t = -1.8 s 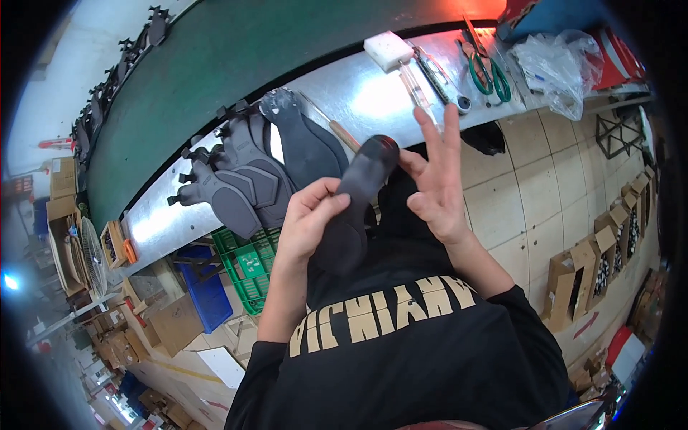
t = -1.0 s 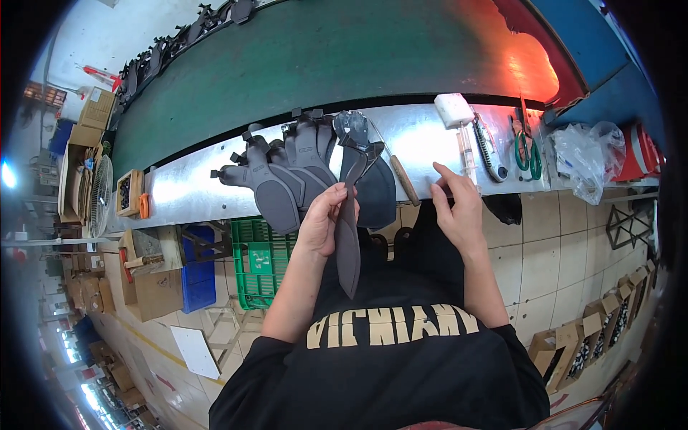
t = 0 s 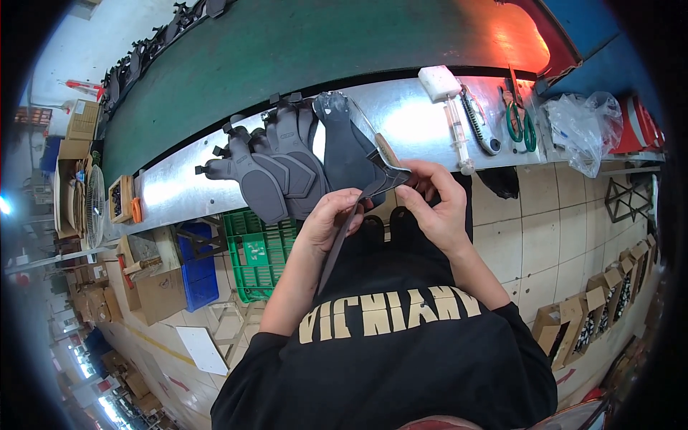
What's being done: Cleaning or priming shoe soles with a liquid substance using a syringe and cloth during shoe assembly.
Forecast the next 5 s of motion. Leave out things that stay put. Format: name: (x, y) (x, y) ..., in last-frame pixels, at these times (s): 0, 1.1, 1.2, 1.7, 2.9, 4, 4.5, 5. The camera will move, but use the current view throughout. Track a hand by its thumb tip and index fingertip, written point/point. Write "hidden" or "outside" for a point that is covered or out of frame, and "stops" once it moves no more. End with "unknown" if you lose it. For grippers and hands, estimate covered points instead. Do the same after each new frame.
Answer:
dark grey heeled shoe sole: (346, 220) (376, 209) (382, 212) (387, 221) (345, 185) (251, 161) (342, 208) (253, 222)
left hand: (352, 193)/(368, 205) (379, 196)/(378, 193) (386, 202)/(385, 198) (393, 208)/(391, 200) (353, 203)/(353, 185) (247, 179)/(239, 157) (323, 212)/(338, 180) (246, 223)/(248, 178)
right hand: (399, 190)/(406, 169) (404, 170)/(407, 160) (414, 167)/(418, 144) (406, 175)/(402, 157) (405, 130)/(408, 132) (418, 127)/(412, 126) (407, 129)/(405, 125) unknown

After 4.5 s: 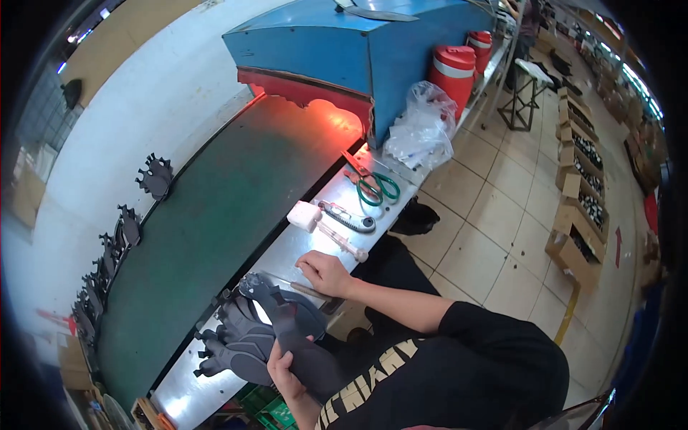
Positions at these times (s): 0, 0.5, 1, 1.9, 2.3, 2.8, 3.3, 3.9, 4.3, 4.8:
dark grey heeled shoe sole: (299, 346) (252, 388) (245, 391) (265, 340) (267, 346) (270, 338) (276, 337) (292, 336) (295, 335) (306, 332)
dark grey heeled shoe sole: (378, 15) (378, 15) (363, 15) (297, 319) (301, 320) (305, 315) (304, 320) (326, 322) (329, 321) (336, 319)
left hand: (287, 356)/(285, 331) (247, 390)/(230, 363) (244, 381)/(244, 356) (277, 345)/(257, 324) (276, 345)/(254, 324) (292, 339)/(264, 317) (307, 344)/(274, 318) (318, 345)/(292, 315) (322, 345)/(296, 313) (332, 344)/(306, 312)
right hand: (303, 267)/(301, 266) (359, 63)/(345, 38) (377, 25)/(375, 20) (316, 328)/(297, 316) (303, 317)/(290, 313) (304, 311)/(294, 306) (307, 276)/(296, 258) (305, 276)/(292, 267) (307, 274)/(295, 268) (312, 271)/(300, 265)

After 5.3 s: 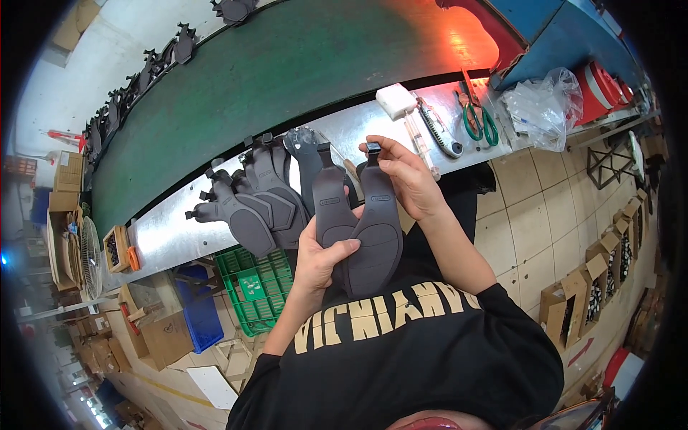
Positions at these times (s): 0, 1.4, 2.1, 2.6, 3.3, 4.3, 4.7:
dark grey heeled shoe sole: (333, 218) (295, 207) (291, 200) (288, 194) (269, 202) (283, 190) (280, 179)
dark grey heeled shoe sole: (377, 223) (335, 203) (336, 194) (335, 195) (312, 196) (319, 179) (332, 176)
left hand: (358, 246)/(345, 194) (316, 228)/(299, 173) (314, 223)/(299, 177) (315, 219)/(305, 181) (298, 210)/(293, 188) (294, 217)/(295, 196) (289, 216)/(290, 195)
right hand: (383, 162)/(370, 141) (378, 163)/(369, 139) (358, 209)/(343, 181) (349, 222)/(340, 183) (334, 244)/(323, 223) (336, 241)/(323, 217) (334, 240)/(322, 218)

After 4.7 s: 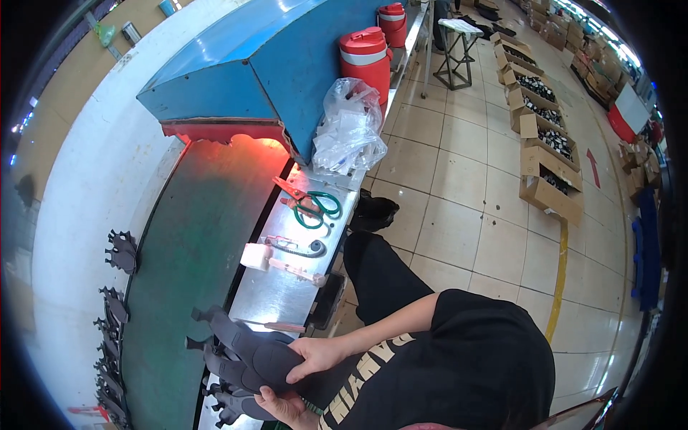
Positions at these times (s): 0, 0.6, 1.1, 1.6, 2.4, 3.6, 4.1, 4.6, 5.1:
dark grey heeled shoe sole: (234, 372) (228, 332) (234, 308) (239, 314) (252, 296) (257, 296) (255, 301) (261, 310) (260, 308)
dark grey heeled shoe sole: (255, 349) (243, 301) (253, 284) (253, 297) (262, 276) (263, 274) (261, 276) (271, 291) (271, 290)
left hand: (263, 386)/(255, 372) (226, 418)/(221, 392) outside/(204, 429) outside/(204, 426) outside (249, 417)/(253, 411) (254, 424)/(255, 422) (248, 426)/outside (272, 399)/(256, 394)
right hand: (290, 383)/(276, 375) (282, 330)/(274, 327) (285, 311)/(279, 307) (279, 317)/(274, 310) (277, 305)/(272, 298) (279, 303)/(275, 296) (282, 306)/(274, 297) (288, 304)/(270, 273) (286, 296)/(277, 284)

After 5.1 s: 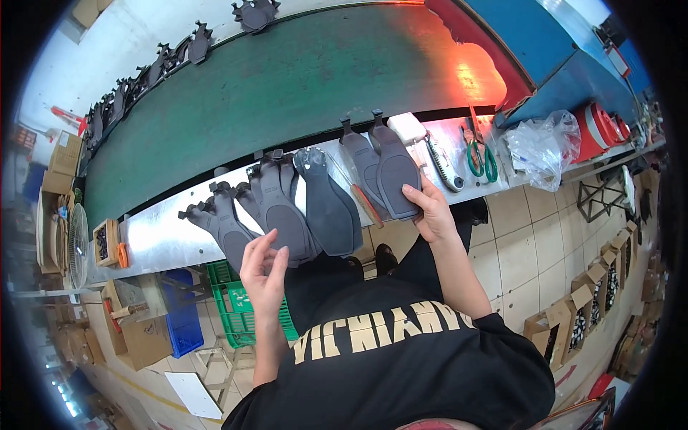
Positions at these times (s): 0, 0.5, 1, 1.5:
dark grey heeled shoe sole: (367, 170) (365, 169) (376, 208) (375, 221)
dark grey heeled shoe sole: (396, 169) (397, 170) (413, 206) (393, 221)
left hand: (283, 251)/(274, 233) (293, 255)/(286, 236) (311, 251)/(309, 229) (310, 217)/(302, 186)
right hand: (406, 188)/(401, 169) (408, 184)/(402, 167) (431, 237)/(421, 203) (434, 245)/(407, 232)

